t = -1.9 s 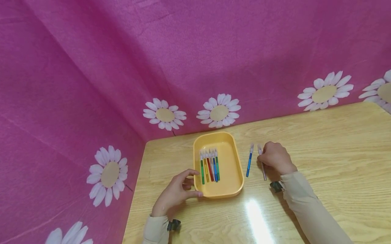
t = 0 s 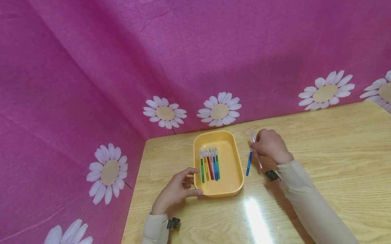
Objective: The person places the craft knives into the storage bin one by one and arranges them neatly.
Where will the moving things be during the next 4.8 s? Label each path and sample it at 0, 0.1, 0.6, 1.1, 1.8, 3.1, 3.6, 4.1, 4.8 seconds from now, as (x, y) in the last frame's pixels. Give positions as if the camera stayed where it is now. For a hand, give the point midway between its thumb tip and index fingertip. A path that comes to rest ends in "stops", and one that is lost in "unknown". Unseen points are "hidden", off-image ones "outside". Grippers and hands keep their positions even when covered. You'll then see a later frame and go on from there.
silver craft knife: (257, 151) (255, 150) (243, 144) (230, 147) (219, 157) (219, 163) stops
right hand: (254, 146) (252, 145) (242, 141) (231, 143) (220, 152) (219, 153) (219, 154) (221, 151) (230, 145)

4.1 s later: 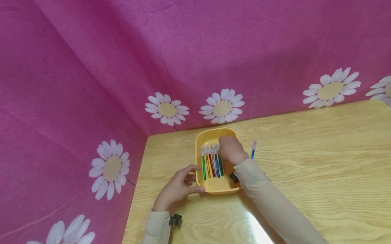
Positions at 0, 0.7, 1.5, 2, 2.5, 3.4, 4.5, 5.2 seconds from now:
blue craft knife: (252, 157) (252, 157) (252, 157) (253, 157) (256, 158) (261, 159) (260, 156) (251, 146)
right hand: (223, 148) (233, 142) (250, 145) (253, 152) (257, 155) (261, 154) (258, 150) (249, 142)

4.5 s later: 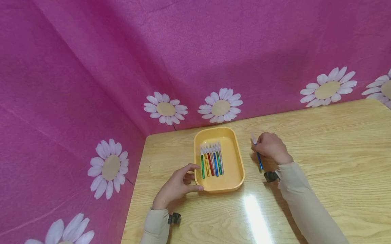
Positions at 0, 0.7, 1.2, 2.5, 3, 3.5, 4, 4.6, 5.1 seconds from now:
blue craft knife: (258, 154) (249, 145) (236, 140) (223, 154) (223, 159) stops
right hand: (256, 149) (248, 141) (236, 138) (222, 146) (220, 148) (221, 147) (222, 148) (222, 149) (226, 148)

